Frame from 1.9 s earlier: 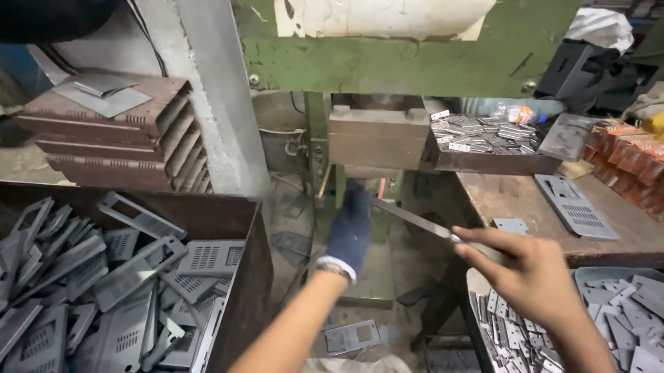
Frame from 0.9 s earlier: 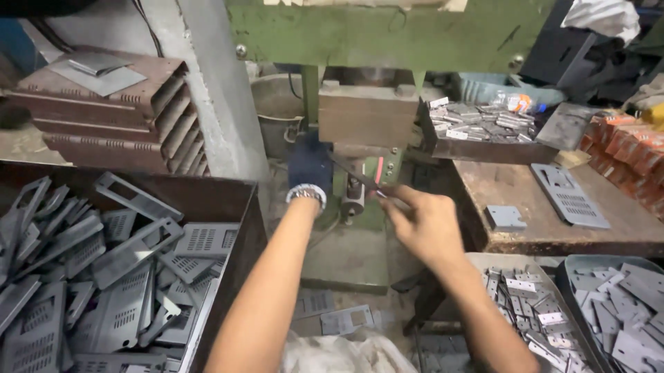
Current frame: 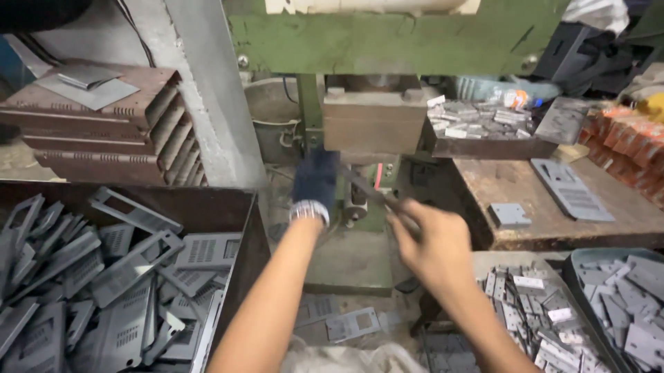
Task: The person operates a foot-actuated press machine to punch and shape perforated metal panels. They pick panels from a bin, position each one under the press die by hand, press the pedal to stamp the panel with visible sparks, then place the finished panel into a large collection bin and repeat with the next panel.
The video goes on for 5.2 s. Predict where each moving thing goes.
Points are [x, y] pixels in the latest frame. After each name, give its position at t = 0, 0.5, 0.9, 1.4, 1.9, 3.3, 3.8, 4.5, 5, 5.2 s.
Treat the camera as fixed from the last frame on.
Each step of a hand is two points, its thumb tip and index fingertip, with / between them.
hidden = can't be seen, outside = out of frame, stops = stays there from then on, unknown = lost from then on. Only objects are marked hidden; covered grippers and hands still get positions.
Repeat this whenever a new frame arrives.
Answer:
flat metal hand file: [379, 197] [385, 221] [382, 206] [382, 212] [365, 180] [374, 201] [400, 216] [371, 193] [364, 207] [359, 191]
left hand: [330, 164]/[335, 146] [336, 171]/[334, 165] [331, 155]/[330, 155] [328, 163]/[330, 157] [328, 143]/[326, 144] [326, 174]/[327, 162] [340, 178]/[348, 179] [327, 157]/[327, 156] [321, 177]/[320, 166] [317, 145]/[318, 146]
right hand: [392, 219]/[396, 206] [403, 247]/[406, 228] [400, 235]/[400, 212] [403, 241]/[405, 219] [382, 205]/[385, 190] [387, 224]/[389, 207] [421, 241]/[424, 223] [384, 213]/[385, 203] [379, 233]/[382, 218] [373, 214]/[377, 200]

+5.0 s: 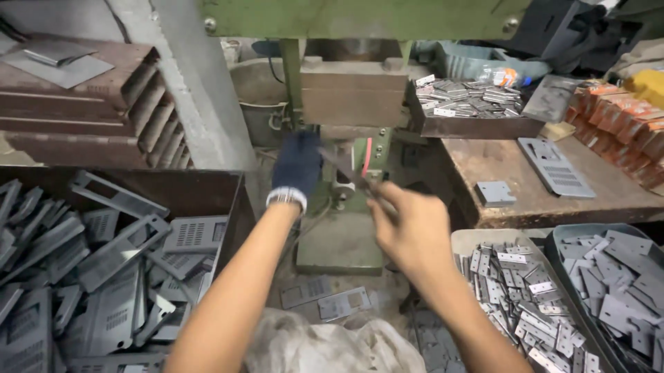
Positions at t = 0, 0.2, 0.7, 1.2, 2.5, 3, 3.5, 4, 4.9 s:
flat metal hand file: [358, 179] [353, 164] [358, 151] [361, 171] [370, 181] [365, 171] [363, 165] [357, 161] [354, 164]
left hand: [314, 150]/[313, 139] [310, 118]/[312, 119] [326, 110]/[323, 111] [327, 124]/[325, 121] [334, 131]/[330, 130] [330, 130]/[325, 116] [324, 120]/[320, 126] [323, 118]/[317, 121] [328, 120]/[326, 113]
right hand: [373, 203]/[375, 188] [367, 185]/[370, 171] [373, 175]/[372, 162] [373, 194]/[377, 184] [379, 210]/[382, 188] [372, 196]/[373, 177] [375, 189]/[378, 175] [368, 188]/[371, 174] [365, 186]/[366, 173]

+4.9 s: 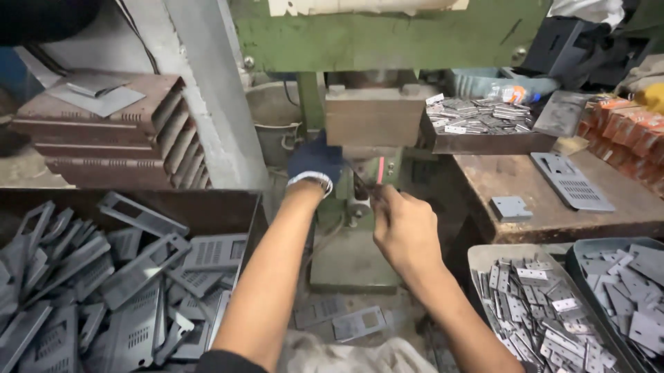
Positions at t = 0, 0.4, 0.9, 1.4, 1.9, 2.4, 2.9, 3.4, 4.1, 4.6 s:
flat metal hand file: [363, 184] [377, 194] [379, 196] [376, 202] [377, 207] [375, 212] [376, 214] [382, 209] [363, 179] [400, 274]
left hand: [337, 142]/[335, 136] [342, 147]/[338, 150] [342, 154]/[340, 152] [342, 163]/[341, 157] [342, 166]/[341, 163] [338, 172]/[339, 165] [334, 174]/[338, 165] [341, 168]/[342, 158] [328, 148]/[326, 144] [350, 238]/[333, 249]
right hand: [376, 206]/[376, 194] [388, 217]/[389, 202] [388, 222]/[389, 203] [381, 238]/[382, 213] [387, 243]/[387, 221] [384, 241]/[386, 218] [386, 247]/[387, 222] [392, 244]/[393, 218] [381, 205]/[381, 190] [423, 289]/[416, 271]

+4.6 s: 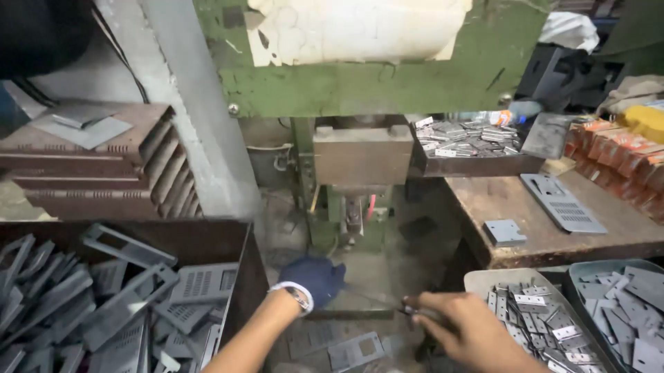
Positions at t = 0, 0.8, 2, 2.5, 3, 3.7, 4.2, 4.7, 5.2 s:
flat metal hand file: [394, 305] [367, 211] [390, 204] [372, 206] [373, 205] [379, 204] [406, 204] [410, 209] [407, 210]
left hand: [343, 266]/[326, 278] [305, 224]/[308, 203] [317, 210]/[314, 195] [318, 209]/[310, 205] [304, 213]/[305, 200] [305, 209]/[307, 203] [331, 209]/[327, 200] [334, 207]/[333, 206] [331, 218]/[329, 203]
right hand: [418, 322]/[410, 302] [397, 211]/[399, 207] [417, 210]/[417, 209] [402, 214]/[406, 210] [399, 210]/[403, 208] [403, 209]/[403, 205] [426, 212]/[426, 209] [430, 214]/[428, 210] [424, 215]/[423, 212]

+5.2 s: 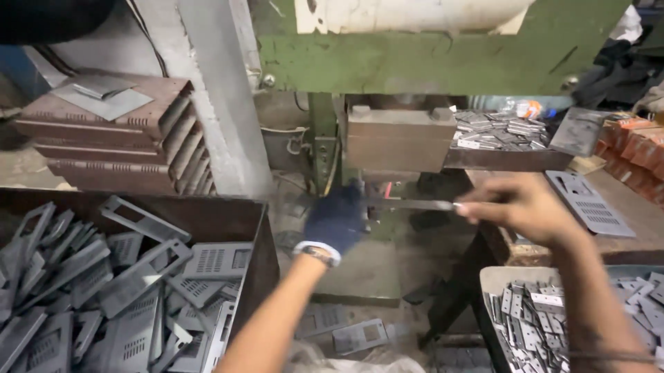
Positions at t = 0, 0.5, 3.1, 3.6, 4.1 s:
flat metal hand file: [434, 205] [412, 200] outside stops
gray slotted metal panel with square window: [221, 336] [221, 336] [229, 343] [221, 346] [218, 265]
left hand: [358, 208]/[356, 193] [341, 205]/[338, 195] [235, 354]/[224, 338] [245, 321]/[246, 315] [210, 275]/[211, 258]
right hand: [461, 213]/[459, 210] [440, 208]/[441, 205] unknown

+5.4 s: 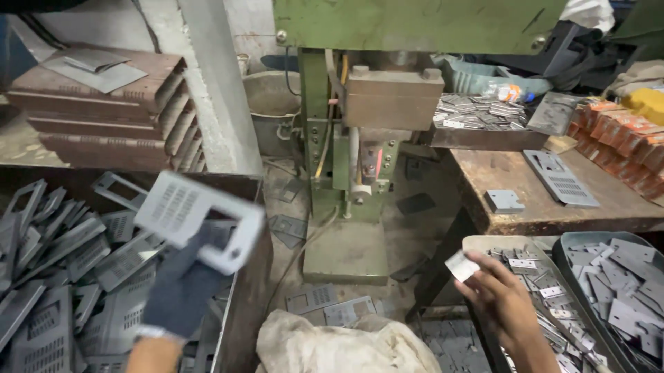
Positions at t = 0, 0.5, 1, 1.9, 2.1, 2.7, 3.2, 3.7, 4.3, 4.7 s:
gray slotted metal panel with square window: [199, 221] [315, 229] [326, 237] [329, 233] [330, 231] [339, 221] [334, 209] [334, 201] [339, 153] [342, 151]
small metal hinge: [462, 266] [358, 253] [350, 267] [358, 261] [358, 258] [371, 248] [368, 233] [369, 220] [372, 165] [373, 160]
left hand: [235, 232]/[240, 207] [330, 269]/[333, 251] [342, 280]/[346, 263] [338, 255]/[332, 244] [332, 257]/[332, 247] [335, 251]/[340, 247] [334, 237]/[336, 233] [335, 227]/[338, 224] [340, 170]/[339, 166] [342, 162]/[336, 161]
right hand: [480, 273]/[470, 258] [370, 255]/[372, 225] [364, 278]/[362, 248] [377, 282]/[372, 272] [385, 276]/[381, 268] [403, 260]/[399, 254] [401, 245]/[397, 243] [402, 229]/[397, 226] [404, 169]/[406, 173] [406, 165]/[403, 166]

